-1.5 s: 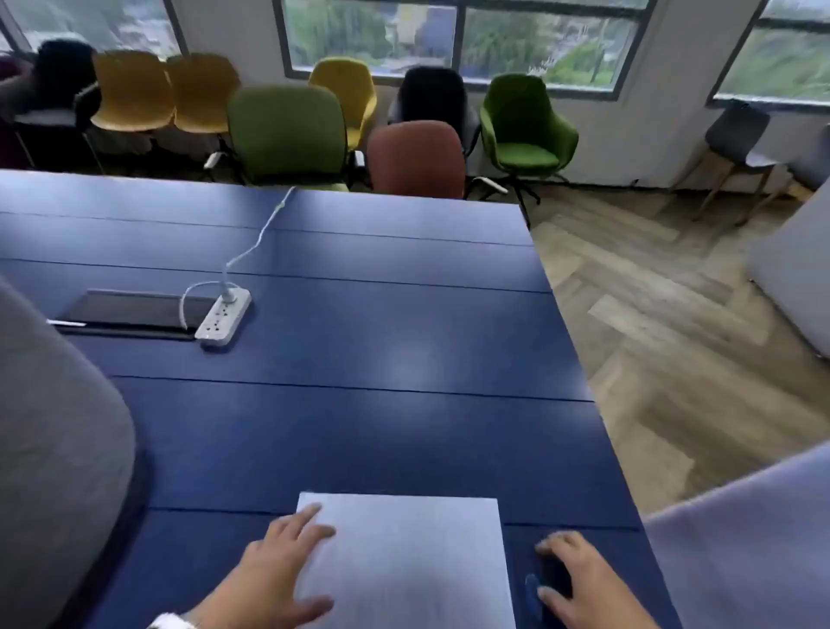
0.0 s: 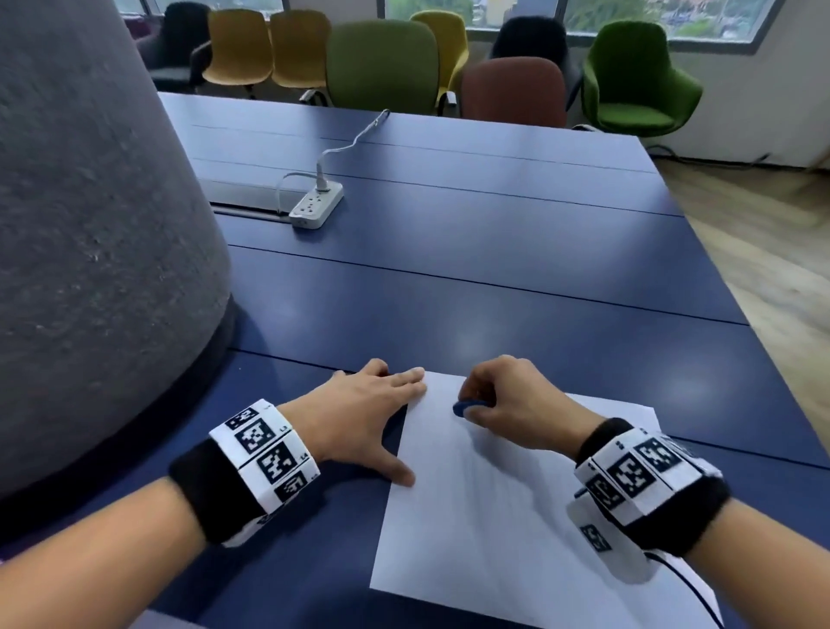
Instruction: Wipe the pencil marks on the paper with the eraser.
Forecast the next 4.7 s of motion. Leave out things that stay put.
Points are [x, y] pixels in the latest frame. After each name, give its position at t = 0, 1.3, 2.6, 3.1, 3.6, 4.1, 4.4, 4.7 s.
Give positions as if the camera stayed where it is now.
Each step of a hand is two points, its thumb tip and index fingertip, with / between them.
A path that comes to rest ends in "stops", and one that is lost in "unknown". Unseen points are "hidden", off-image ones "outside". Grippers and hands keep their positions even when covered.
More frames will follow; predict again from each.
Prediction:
small blue eraser: [466, 407] [424, 424] [424, 405] [421, 428] [431, 395] [428, 420] [420, 450] [413, 461]
left hand: [415, 485]/[428, 387] [401, 506]/[428, 376] [399, 505]/[433, 378] [399, 503]/[430, 377] [400, 502]/[425, 375] [400, 502]/[425, 376] [395, 508]/[426, 376] [392, 512]/[425, 379]
right hand: [462, 406]/[465, 408] [425, 428]/[430, 425] [428, 410]/[426, 409] [418, 426]/[428, 426] [430, 394]/[437, 390] [429, 418]/[439, 415] [422, 449]/[428, 444] [416, 461]/[422, 457]

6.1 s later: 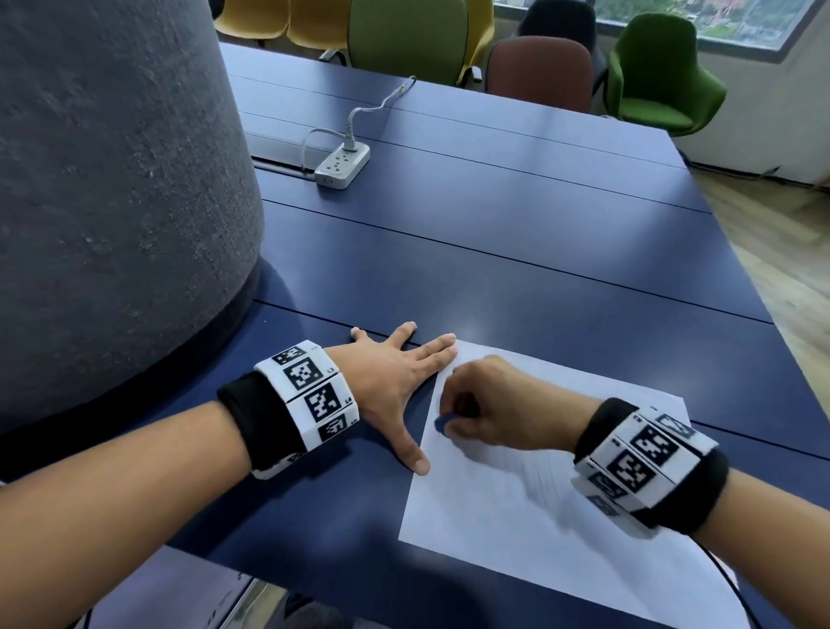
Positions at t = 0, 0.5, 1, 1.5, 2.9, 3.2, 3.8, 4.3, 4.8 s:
small blue eraser: [444, 423] [448, 496] [448, 478] [446, 429] [462, 370] [465, 370] [471, 370] [465, 361] [455, 403]
right hand: [443, 424]/[450, 424] [448, 496]/[445, 495] [451, 483]/[450, 475] [451, 436]/[453, 432] [461, 370]/[473, 370] [463, 372]/[476, 371] [472, 371]/[483, 373] [468, 362]/[472, 361] [456, 403]/[457, 399]

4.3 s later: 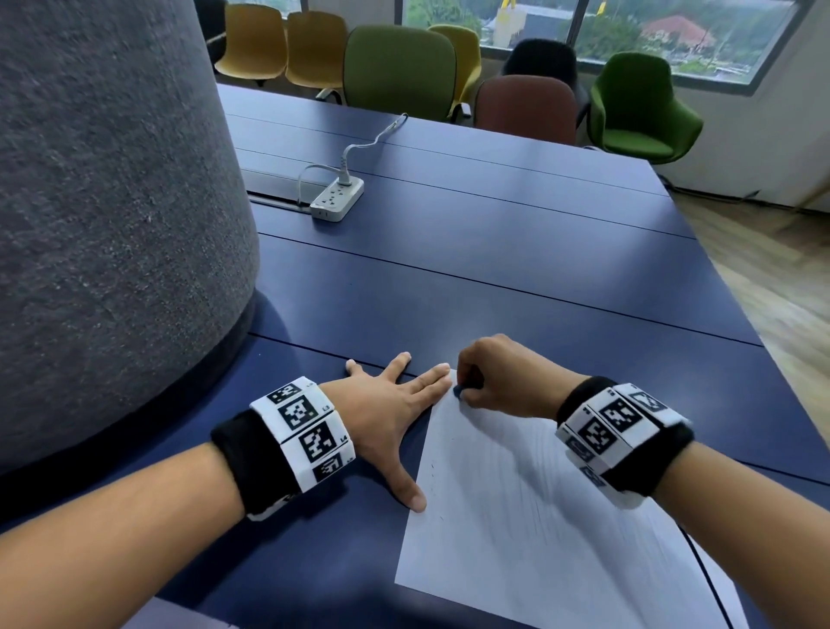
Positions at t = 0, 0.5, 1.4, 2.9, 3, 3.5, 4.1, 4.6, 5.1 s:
small blue eraser: [459, 392] [450, 435] [449, 456] [449, 484] [449, 492] [453, 446] [450, 416] [462, 395] [468, 397]
right hand: [462, 392]/[466, 391] [451, 435]/[452, 430] [451, 456]/[450, 451] [451, 495]/[450, 482] [454, 500]/[451, 489] [455, 450]/[461, 445] [450, 418]/[458, 415] [461, 397]/[468, 397] [467, 400]/[474, 400]

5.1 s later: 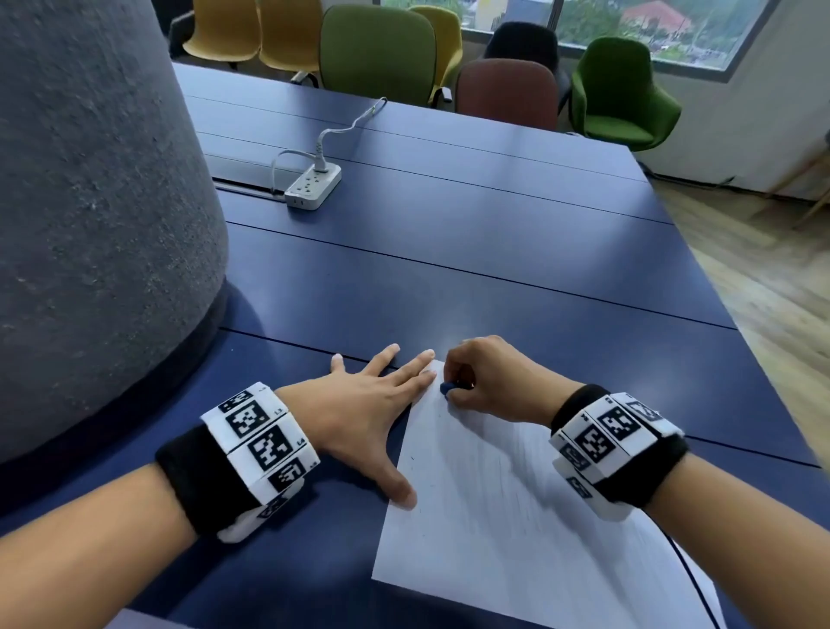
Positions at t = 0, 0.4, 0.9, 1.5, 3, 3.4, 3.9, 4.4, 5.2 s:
small blue eraser: [449, 388] [444, 415] [442, 406] [438, 460] [442, 521] [444, 460] [440, 420] [451, 390] [448, 472]
right hand: [448, 391]/[455, 391] [442, 412]/[450, 413] [444, 408]/[448, 406] [440, 466]/[439, 456] [448, 532]/[442, 519] [447, 472]/[446, 463] [440, 424]/[449, 422] [450, 393]/[456, 394] [448, 481]/[448, 469]

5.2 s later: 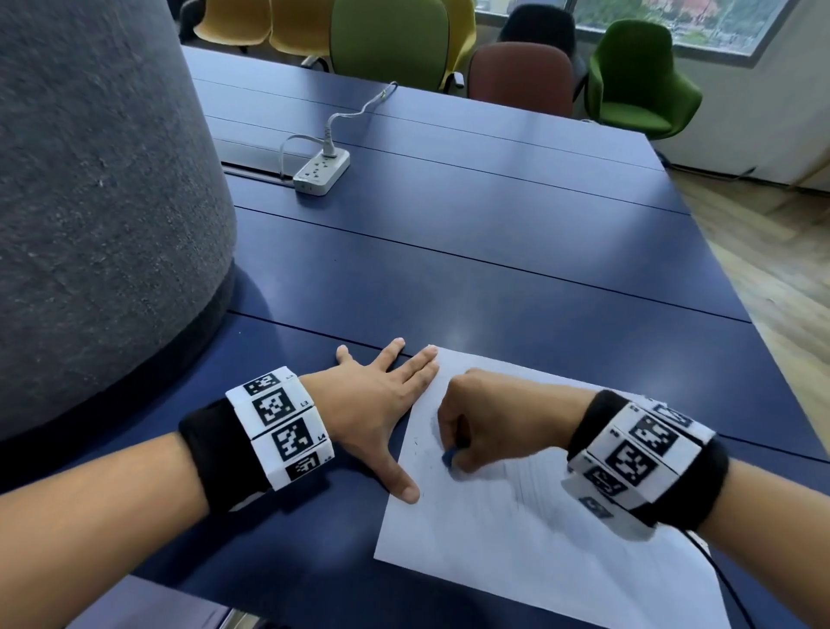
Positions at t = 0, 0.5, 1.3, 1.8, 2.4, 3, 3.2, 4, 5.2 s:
small blue eraser: [450, 457] [451, 485] [446, 456] [459, 413] [464, 418] [468, 401] [470, 390] [468, 397] [460, 428]
right hand: [450, 465]/[451, 454] [453, 492]/[452, 481] [447, 466]/[450, 457] [463, 416]/[469, 415] [464, 425]/[473, 421] [470, 407]/[475, 400] [470, 394]/[477, 391] [469, 407]/[476, 400] [464, 441]/[469, 430]

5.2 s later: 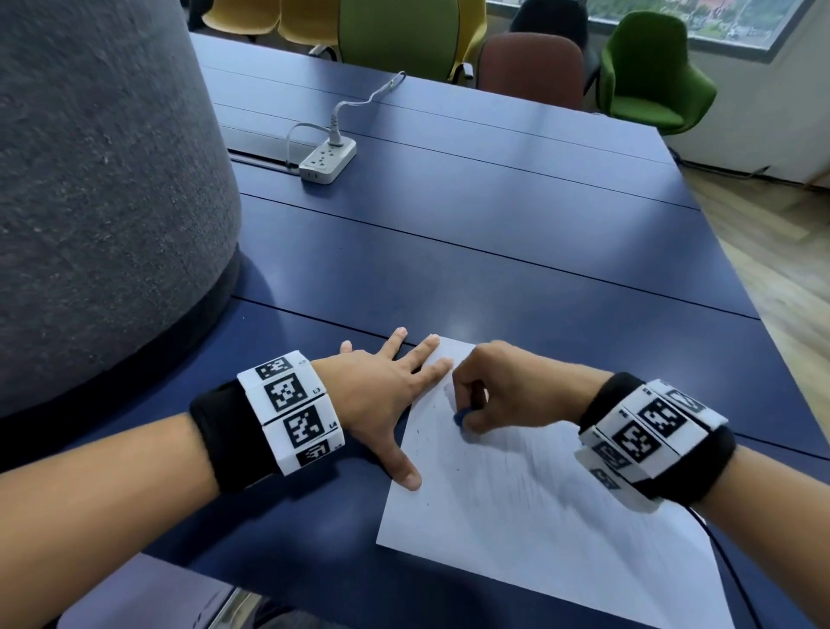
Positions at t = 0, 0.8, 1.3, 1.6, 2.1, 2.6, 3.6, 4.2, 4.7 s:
small blue eraser: [462, 416] [455, 487] [474, 489] [473, 480] [465, 404] [477, 368] [482, 396] [476, 435] [472, 402]
right hand: [466, 430]/[470, 418] [459, 494]/[461, 484] [478, 498]/[480, 487] [478, 487]/[478, 477] [467, 415]/[476, 409] [476, 374]/[489, 373] [484, 396]/[497, 396] [480, 440]/[487, 434] [476, 405]/[481, 401]

